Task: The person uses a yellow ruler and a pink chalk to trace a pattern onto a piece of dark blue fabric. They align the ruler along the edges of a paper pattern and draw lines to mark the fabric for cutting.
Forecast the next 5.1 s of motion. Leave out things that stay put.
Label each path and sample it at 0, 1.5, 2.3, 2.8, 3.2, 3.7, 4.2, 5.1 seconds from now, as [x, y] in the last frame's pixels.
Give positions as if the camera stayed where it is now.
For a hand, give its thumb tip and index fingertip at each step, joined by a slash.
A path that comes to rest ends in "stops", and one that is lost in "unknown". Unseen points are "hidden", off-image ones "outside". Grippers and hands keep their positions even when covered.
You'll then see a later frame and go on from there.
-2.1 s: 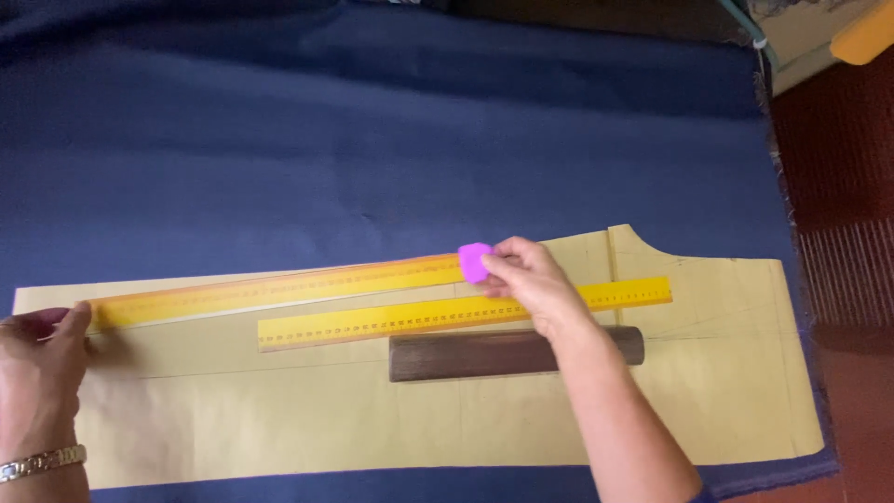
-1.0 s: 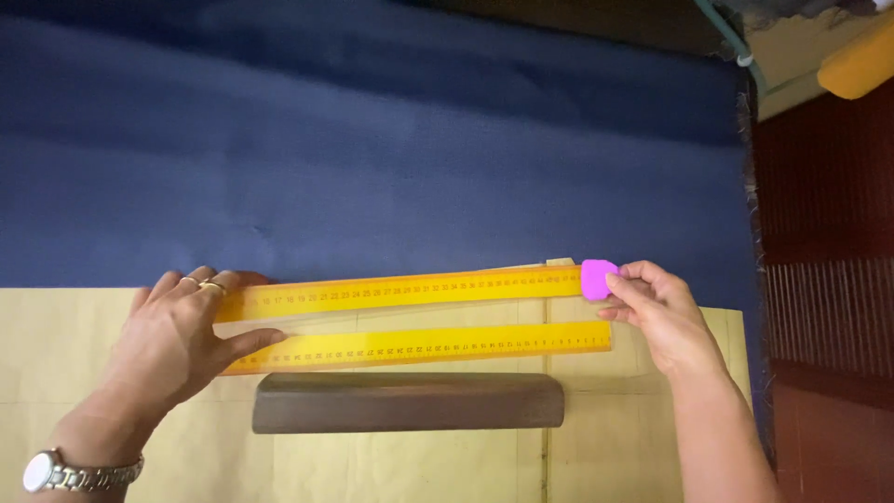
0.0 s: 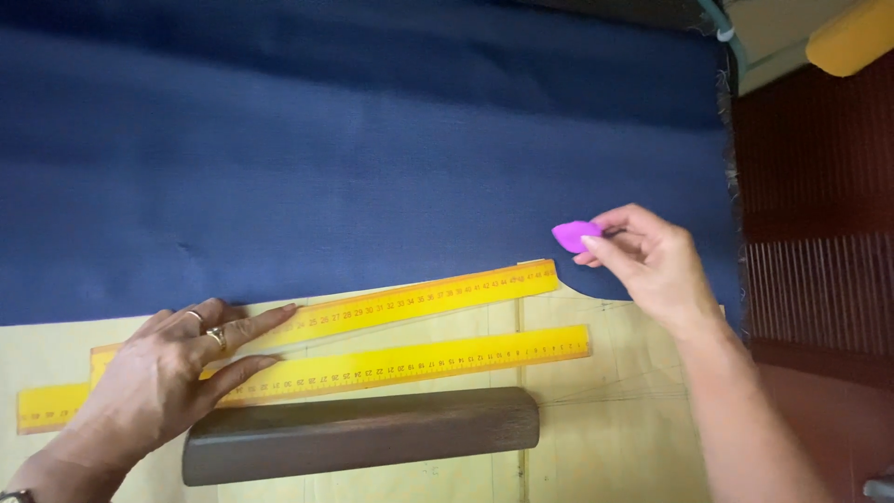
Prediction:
yellow ruler: [332, 319] [328, 318] [334, 315] [325, 315] [330, 317] [344, 307] [332, 313] [286, 324]
pink tailor's chalk: [577, 236] [559, 245] [563, 289] [557, 293] [556, 293] [565, 289] [564, 296] [479, 304]
left hand: [259, 363]/[285, 306] [257, 363]/[277, 307] [257, 356]/[274, 314] [397, 367]/[418, 324] [428, 369]/[418, 320] [313, 334]/[294, 302] [305, 334]/[297, 296] [302, 319]/[319, 349]
right hand: [585, 244]/[588, 234] [569, 253]/[563, 244] [568, 303]/[571, 295] [565, 308]/[570, 299] [562, 305]/[562, 296] [575, 302]/[578, 289] [573, 305]/[576, 296] [489, 302]/[489, 300]

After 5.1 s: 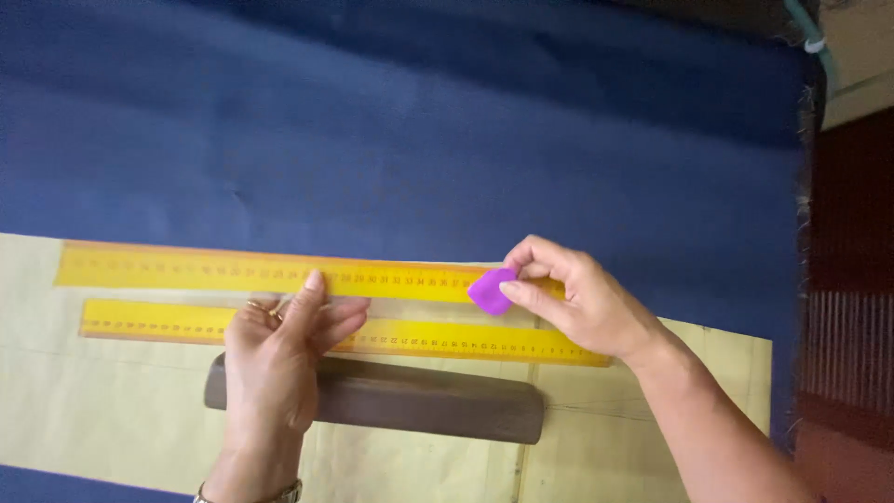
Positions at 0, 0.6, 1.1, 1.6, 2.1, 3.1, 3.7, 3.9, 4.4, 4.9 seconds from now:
yellow ruler: [304, 275] [336, 280] [335, 277] [338, 274] [335, 273] [336, 270] [337, 270] [337, 271] [206, 296] [233, 286]
pink tailor's chalk: [493, 291] [622, 205] [604, 215] [582, 243] [575, 248] [557, 249] [513, 250] [470, 247] [564, 196] [542, 207]
left hand: [320, 273]/[331, 305] [345, 279]/[349, 299] [350, 283]/[348, 296] [345, 281]/[351, 295] [346, 277]/[344, 295] [348, 272]/[350, 288] [350, 271]/[352, 287] [352, 270]/[352, 283] [209, 305]/[222, 318] [248, 292]/[261, 306]
right hand: [503, 290]/[504, 288] [633, 207]/[639, 203] [618, 219]/[626, 213] [590, 249]/[591, 241] [588, 253]/[588, 249] [569, 252]/[573, 249] [525, 250]/[530, 253] [479, 246]/[487, 255] [575, 199]/[583, 197] [550, 214]/[557, 208]

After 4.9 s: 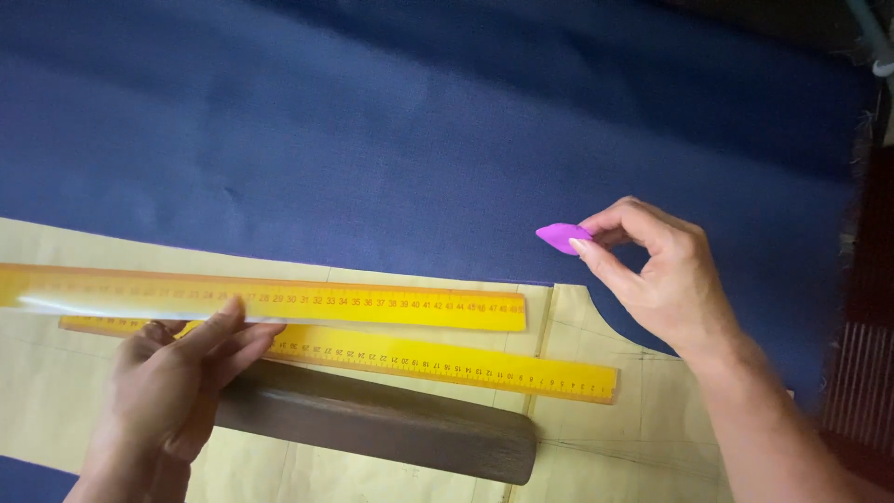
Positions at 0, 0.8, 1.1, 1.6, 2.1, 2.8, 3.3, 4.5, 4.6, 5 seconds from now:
yellow ruler: [223, 296] [237, 287] [245, 287] [246, 287] [247, 286] [249, 286] [248, 281] stops
pink tailor's chalk: [564, 238] [531, 249] [522, 269] [529, 271] [531, 271] [526, 280] [519, 280] [435, 277] [424, 275] [334, 269]
left hand: [239, 304]/[253, 317] [249, 292]/[240, 302] [255, 291]/[248, 302] [257, 290]/[246, 303] [258, 293]/[248, 303] [255, 288]/[248, 300] [252, 286]/[248, 296] [255, 285]/[240, 296] [255, 286]/[239, 296] [263, 287]/[248, 286]
right hand: [572, 247]/[581, 240] [543, 259]/[542, 250] [535, 276]/[536, 267] [540, 279]/[543, 269] [542, 275]/[544, 273] [538, 280]/[541, 283] [532, 284]/[533, 284] [441, 281]/[450, 286] [429, 282]/[440, 286] [346, 275]/[342, 274]

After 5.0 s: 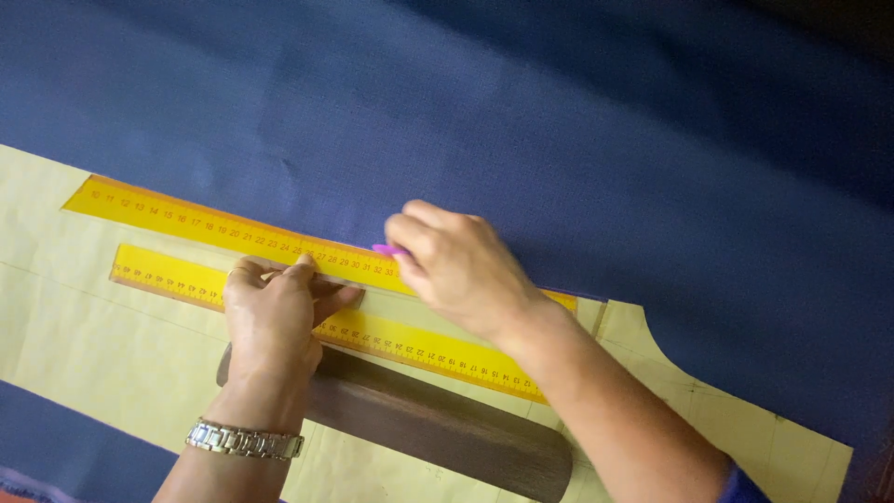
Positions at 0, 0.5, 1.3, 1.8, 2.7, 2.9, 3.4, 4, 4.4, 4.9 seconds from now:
yellow ruler: [300, 251] [264, 266] [195, 258] [239, 272] stops
pink tailor's chalk: [388, 250] [644, 258] [736, 380] [728, 348] [665, 312] [664, 310] [667, 308] [666, 309] [676, 332] [672, 332]
left hand: [313, 260]/[297, 257] [247, 320]/[254, 299] [195, 273]/[182, 300] [421, 391]/[473, 327] [589, 386]/[633, 331] [587, 385]/[631, 333] [590, 389]/[631, 336] [595, 390]/[633, 336] [589, 385]/[634, 330] [590, 385]/[637, 332]
right hand: [399, 258]/[396, 257] [653, 272]/[655, 248] [755, 397]/[756, 385] [739, 353]/[751, 354] [668, 310]/[678, 326] [661, 309]/[675, 323] [672, 309]/[683, 323] [667, 308]/[679, 325] [676, 331]/[687, 345] [670, 329]/[684, 349]

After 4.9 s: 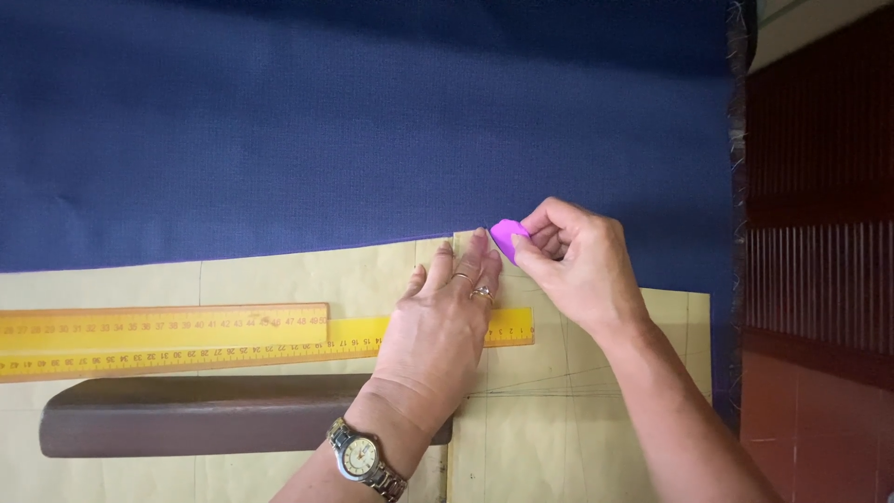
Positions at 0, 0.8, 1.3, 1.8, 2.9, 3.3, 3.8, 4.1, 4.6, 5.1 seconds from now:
pink tailor's chalk: [508, 239] [514, 248] [513, 250] [524, 256] [544, 261] [542, 264] [558, 272] [632, 277] [692, 371] [670, 334]
left hand: [468, 317]/[493, 252] [461, 317]/[489, 253] [465, 322]/[501, 269] [461, 326]/[507, 271] [495, 337]/[519, 276] [510, 348]/[530, 287] [501, 348]/[531, 286] [479, 334]/[524, 280] [385, 365]/[403, 319] [536, 405]/[538, 347]
right hand: [506, 237]/[522, 250] [518, 250]/[530, 260] [514, 252]/[526, 261] [535, 259]/[539, 265] [543, 263]/[559, 269] [543, 265]/[556, 272] [562, 271]/[586, 284] [631, 289]/[640, 291] [707, 382]/[711, 378] [674, 344]/[678, 335]

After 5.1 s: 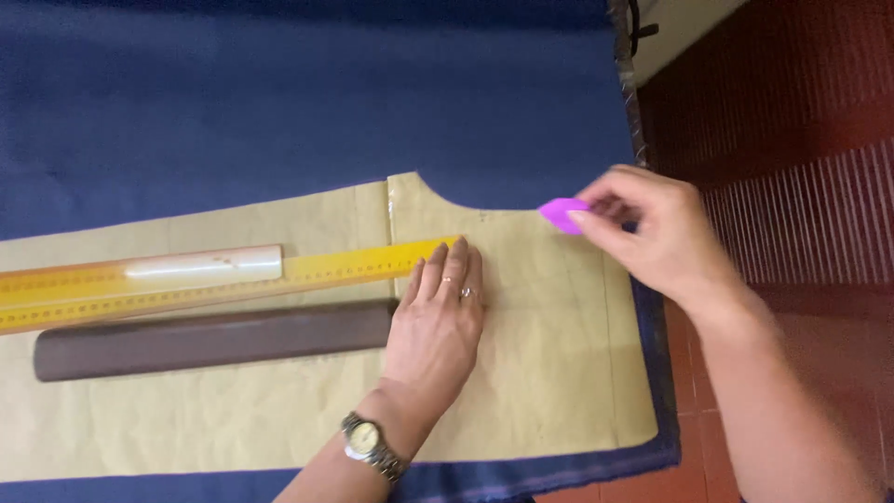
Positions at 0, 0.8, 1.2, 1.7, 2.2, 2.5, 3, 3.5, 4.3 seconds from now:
pink tailor's chalk: [564, 214] [485, 200] [488, 198] [488, 196] [484, 201] [504, 205] [485, 201] [514, 204] [515, 202]
left hand: [477, 307]/[471, 254] [515, 292]/[496, 226] [515, 292]/[505, 226] [514, 292]/[504, 227] [513, 292]/[506, 225] [514, 291]/[508, 227] [513, 292]/[508, 226] [513, 290]/[508, 227] [525, 283]/[529, 223]
right hand: [569, 221]/[570, 213] [484, 200]/[500, 202] [478, 199]/[501, 199] [479, 198]/[502, 197] [486, 202]/[499, 201] [499, 206]/[526, 206] [487, 202]/[498, 203] [512, 205]/[531, 207] [519, 201]/[530, 203]

